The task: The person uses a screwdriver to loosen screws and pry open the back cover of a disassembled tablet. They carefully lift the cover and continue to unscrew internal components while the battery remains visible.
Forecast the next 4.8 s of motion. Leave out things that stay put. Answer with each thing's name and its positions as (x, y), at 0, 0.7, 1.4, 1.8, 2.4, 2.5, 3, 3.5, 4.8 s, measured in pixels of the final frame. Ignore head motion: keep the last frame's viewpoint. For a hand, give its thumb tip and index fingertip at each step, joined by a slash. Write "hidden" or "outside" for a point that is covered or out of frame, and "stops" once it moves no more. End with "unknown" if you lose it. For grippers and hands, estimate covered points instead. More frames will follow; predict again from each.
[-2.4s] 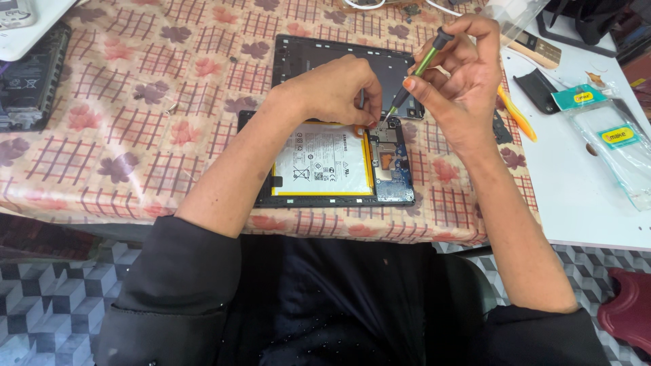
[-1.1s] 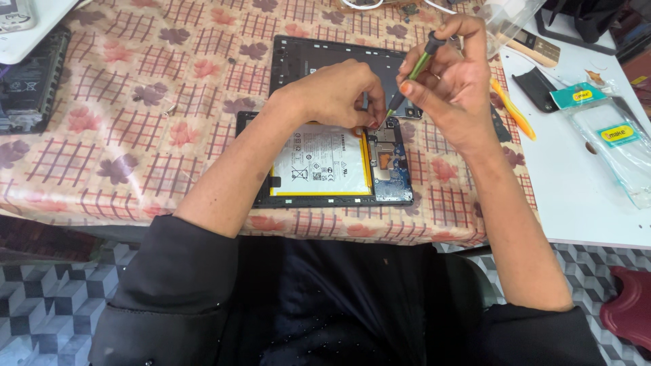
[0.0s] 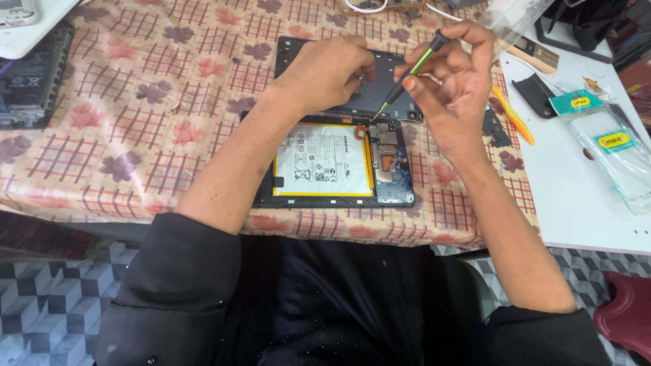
left hand: (353, 83)/(363, 79) (356, 90)/(360, 86) (364, 118)/(368, 113) (362, 117)/(367, 115) (360, 117)/(363, 111) (364, 116)/(365, 110) (362, 119)/(364, 114) (364, 120)/(362, 114) (353, 79)/(343, 74)
right hand: (403, 80)/(445, 44) (391, 90)/(427, 42) (404, 85)/(440, 45) (401, 83)/(442, 44) (394, 91)/(440, 44) (400, 89)/(442, 44) (400, 90)/(443, 44) (400, 89)/(442, 41) (395, 96)/(443, 49)

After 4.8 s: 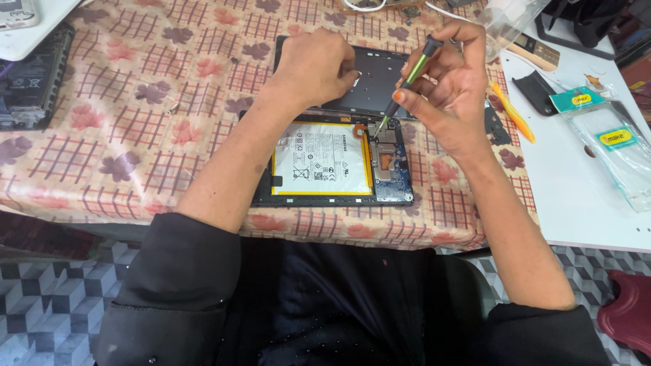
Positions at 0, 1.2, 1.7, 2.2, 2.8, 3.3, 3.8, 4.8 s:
green and black precision screwdriver: (407, 83) (400, 89) (403, 89) (403, 91) (403, 89) (403, 86) (403, 89) (437, 70)
left hand: (351, 78)/(342, 73) (369, 114)/(375, 91) (366, 129)/(377, 105) (361, 138)/(372, 127) (363, 136)/(372, 129) (361, 136)/(371, 128) (361, 135)/(370, 128) (367, 140)/(366, 134)
right hand: (394, 94)/(441, 47) (397, 105)/(431, 56) (393, 109)/(429, 45) (399, 102)/(433, 58) (397, 95)/(434, 48) (397, 99)/(434, 50) (403, 101)/(437, 52) (431, 78)/(479, 25)

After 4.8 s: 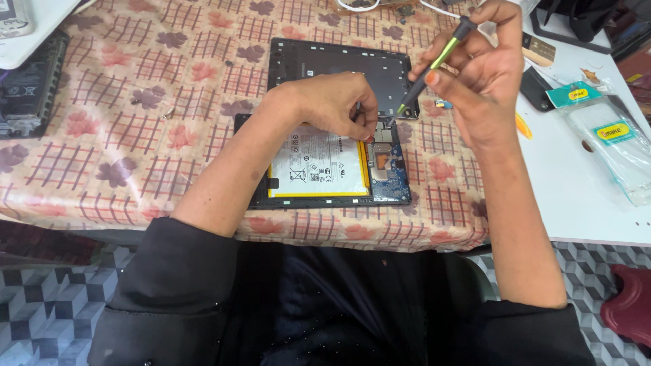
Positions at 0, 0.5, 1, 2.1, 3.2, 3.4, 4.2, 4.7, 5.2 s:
green and black precision screwdriver: (431, 68) (415, 91) (416, 90) (409, 84) (393, 88) (392, 88) (398, 84) (417, 79) (416, 79)
left hand: (364, 140)/(363, 134) (361, 141)/(360, 134) (360, 140)/(361, 134) (358, 131)/(359, 128) (357, 131)/(362, 127) (357, 131)/(362, 127) (360, 135)/(364, 130) (357, 143)/(360, 134) (373, 143)/(377, 133)
right hand: (425, 77)/(472, 23) (413, 96)/(444, 50) (413, 98)/(445, 53) (403, 90)/(444, 51) (382, 98)/(422, 47) (390, 99)/(422, 50) (394, 94)/(433, 49) (413, 90)/(453, 41) (413, 86)/(456, 32)

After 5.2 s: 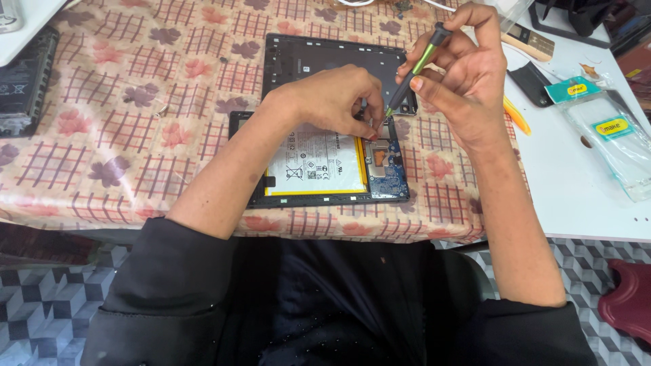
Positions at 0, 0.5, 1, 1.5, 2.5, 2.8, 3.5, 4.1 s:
green and black precision screwdriver: (414, 74) (417, 88) (415, 88) (417, 88) (412, 98) (413, 95) (410, 97) (417, 96)
left hand: (371, 140)/(374, 130) (355, 93)/(348, 88) (344, 86)/(345, 81) (349, 87)/(351, 82) (374, 118)/(384, 110) (369, 118)/(385, 122) (369, 115)/(374, 111) (375, 132)/(385, 129)
right hand: (410, 82)/(454, 25) (419, 91)/(449, 46) (412, 91)/(447, 49) (415, 92)/(450, 50) (418, 103)/(445, 60) (415, 113)/(446, 64) (415, 122)/(437, 64) (415, 106)/(445, 56)

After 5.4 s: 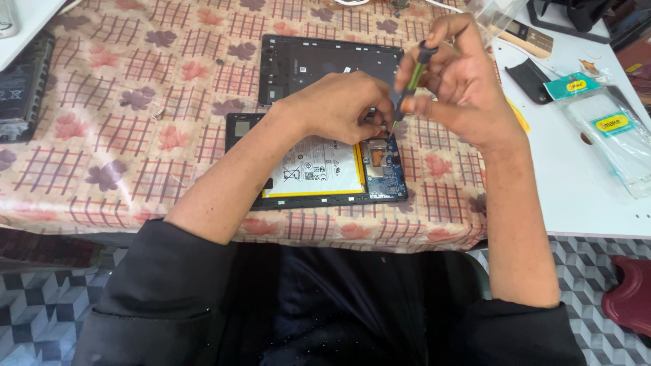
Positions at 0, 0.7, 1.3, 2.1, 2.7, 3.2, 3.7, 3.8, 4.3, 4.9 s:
green and black precision screwdriver: (409, 89) (423, 82) (419, 96) (421, 117) (420, 105) (417, 97) (414, 98) (413, 100) (419, 100) (429, 94)
left hand: (376, 132)/(385, 126) (385, 141)/(377, 133) (388, 140)/(382, 134) (385, 146)/(383, 137) (383, 143)/(380, 135) (352, 78)/(348, 64) (341, 76)/(354, 64) (354, 82)/(366, 68) (379, 136)/(390, 132) (388, 150)/(389, 144)
right hand: (411, 113)/(438, 56) (421, 90)/(461, 45) (417, 104)/(451, 60) (428, 122)/(452, 92) (424, 115)/(444, 74) (417, 112)/(444, 58) (413, 112)/(443, 62) (416, 114)/(443, 63) (419, 113)/(445, 65) (431, 103)/(466, 61)

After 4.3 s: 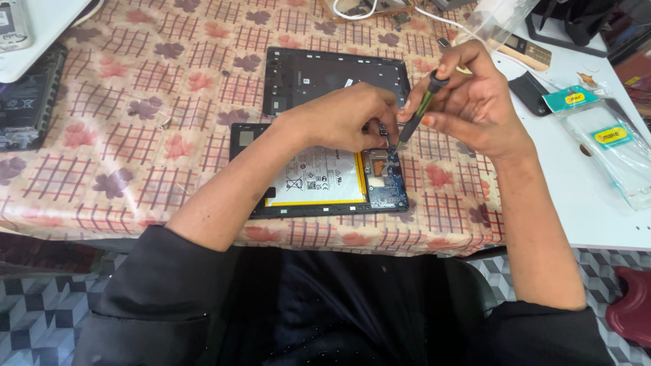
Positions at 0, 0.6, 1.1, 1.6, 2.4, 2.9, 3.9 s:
green and black precision screwdriver: (419, 112) (429, 107) (420, 122) (420, 122) (415, 129) (420, 123) (419, 122)
left hand: (380, 146)/(391, 142) (389, 160)/(390, 154) (369, 89)/(362, 83) (359, 81)/(355, 77) (362, 85)/(364, 74) (366, 94)/(367, 88) (382, 143)/(388, 135)
right hand: (419, 125)/(444, 79) (431, 114)/(465, 75) (426, 130)/(450, 85) (425, 131)/(450, 86) (422, 140)/(444, 94) (420, 136)/(443, 85) (426, 130)/(447, 82)

